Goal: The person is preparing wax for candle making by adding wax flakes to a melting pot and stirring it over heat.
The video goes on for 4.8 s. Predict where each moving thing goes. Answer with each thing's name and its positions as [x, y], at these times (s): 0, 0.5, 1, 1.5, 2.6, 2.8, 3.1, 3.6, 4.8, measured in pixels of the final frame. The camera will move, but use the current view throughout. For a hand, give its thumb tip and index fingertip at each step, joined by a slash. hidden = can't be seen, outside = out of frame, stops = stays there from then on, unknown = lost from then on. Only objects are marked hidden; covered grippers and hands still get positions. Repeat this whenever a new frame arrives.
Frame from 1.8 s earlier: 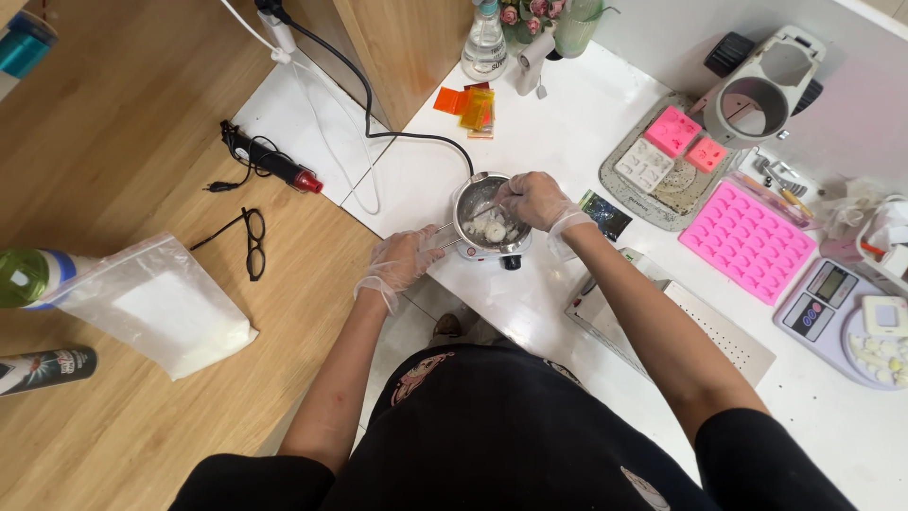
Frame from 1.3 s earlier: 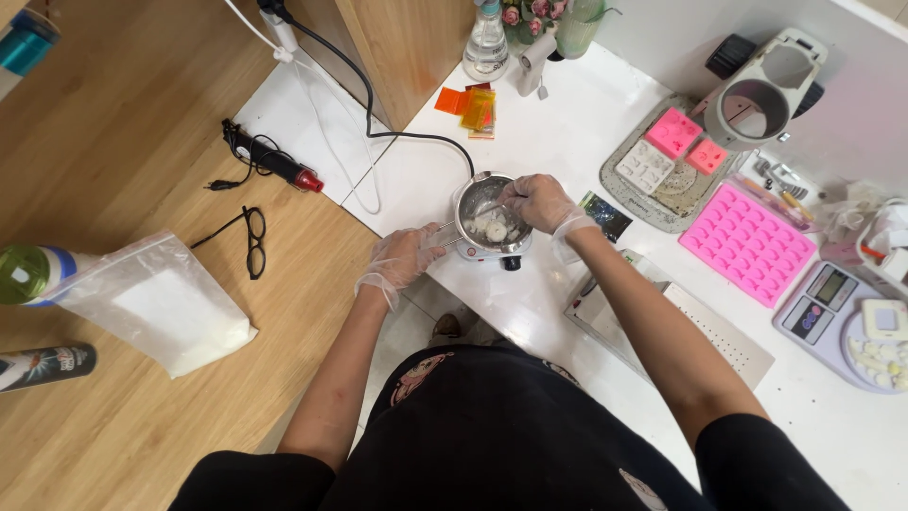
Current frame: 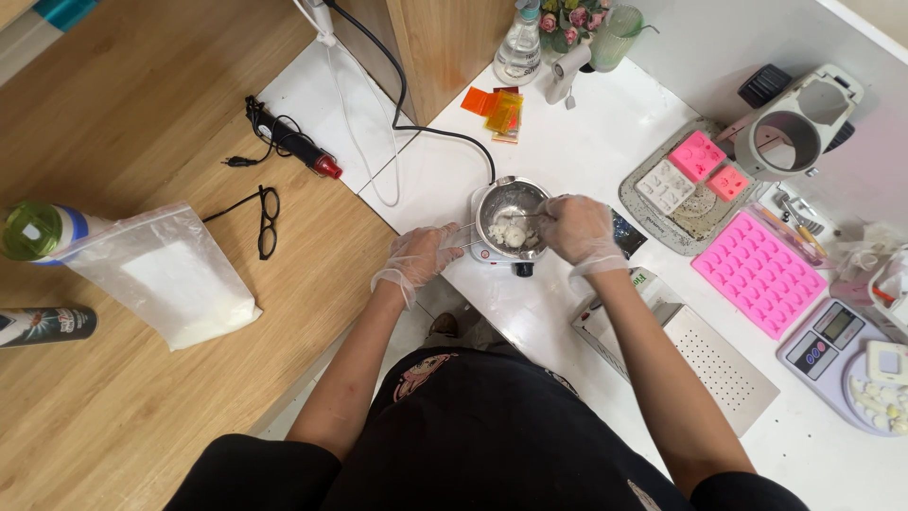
gold metal stirring spoon: [528, 216] [543, 214] [547, 219] [544, 207] [544, 231] [548, 237] [546, 237] [545, 227] [541, 212]
right hand: [541, 225]/[539, 222] [557, 213]/[559, 214] [566, 227]/[569, 228] [560, 215]/[567, 219] [563, 233]/[558, 235] [570, 233]/[562, 235] [566, 233]/[558, 236] [562, 229]/[556, 232] [560, 221]/[556, 219]

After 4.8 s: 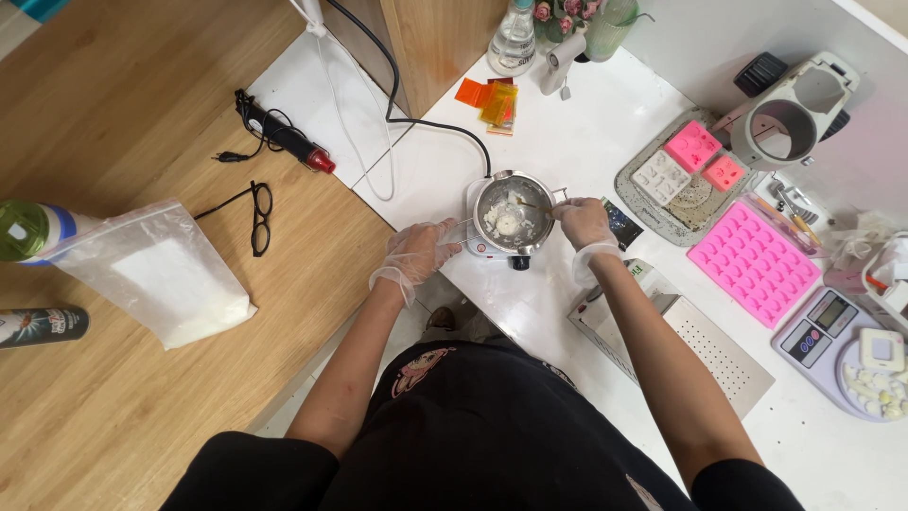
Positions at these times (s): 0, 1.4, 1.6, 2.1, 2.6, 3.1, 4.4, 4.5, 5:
gold metal stirring spoon: [536, 206] [534, 192] [536, 211] [542, 216] [547, 212] [545, 215] [557, 220] stops
right hand: [555, 215]/[552, 213] [550, 203]/[547, 202] [552, 213]/[551, 213] [557, 224]/[558, 223] [558, 222]/[566, 221] [562, 234]/[571, 232] [569, 225]/[576, 225] [567, 226]/[574, 225] [565, 224]/[568, 225]

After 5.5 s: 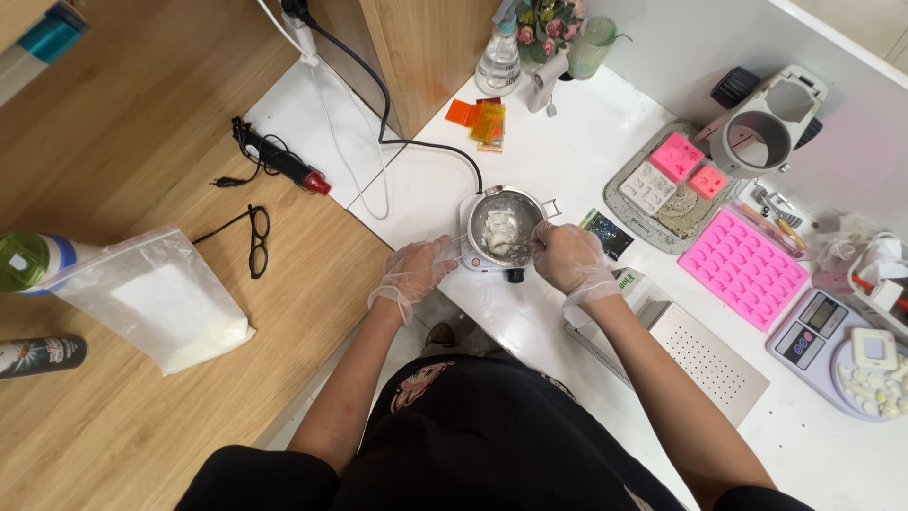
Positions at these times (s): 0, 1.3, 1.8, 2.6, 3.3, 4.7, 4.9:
gold metal stirring spoon: [525, 244] [537, 236] [532, 235] [529, 226] [526, 229] [523, 228] [534, 235]
right hand: [533, 250]/[535, 248] [552, 243]/[547, 239] [544, 239]/[543, 236] [539, 235]/[534, 235] [539, 245]/[539, 240] [532, 243]/[530, 243] [546, 239]/[541, 236]

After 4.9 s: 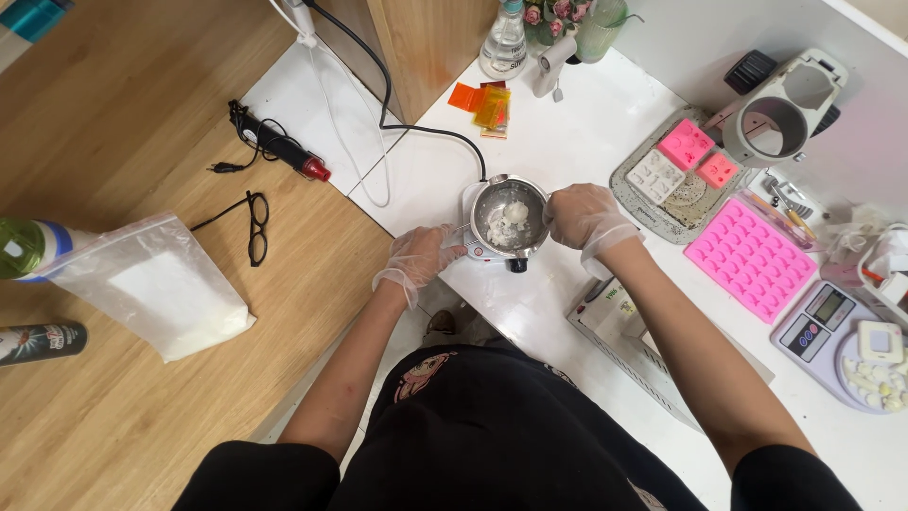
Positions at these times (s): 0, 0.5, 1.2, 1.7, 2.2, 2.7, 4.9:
gold metal stirring spoon: [541, 224] [529, 216] [526, 212] [522, 224] [517, 208] [535, 214] [528, 233]
right hand: [553, 228]/[548, 226] [549, 231]/[550, 230] [538, 239]/[538, 235] [526, 243]/[526, 237] [522, 229]/[520, 225] [551, 225]/[550, 223] [516, 265]/[516, 266]

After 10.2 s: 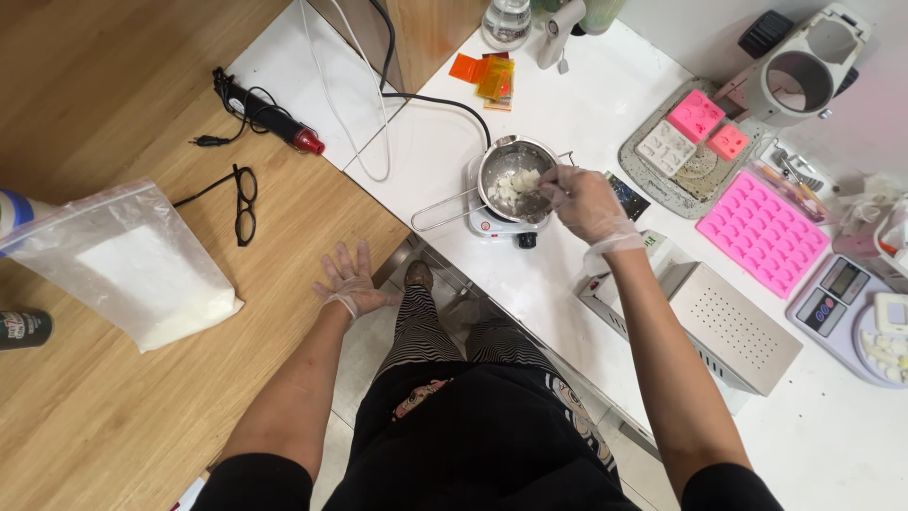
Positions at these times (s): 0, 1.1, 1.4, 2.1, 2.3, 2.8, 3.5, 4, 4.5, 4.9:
gold metal stirring spoon: [536, 190] [528, 173] [519, 179] [535, 172] [533, 179] [544, 163] [528, 171] [541, 164] [534, 177] [544, 181]
right hand: [544, 190]/[539, 189] [528, 173]/[525, 172] [521, 179]/[517, 176] [546, 168]/[544, 169] [542, 184]/[540, 184] [559, 158]/[555, 157] [538, 175]/[532, 170] [556, 157]/[548, 157] [549, 170]/[546, 173] [553, 182]/[553, 181]

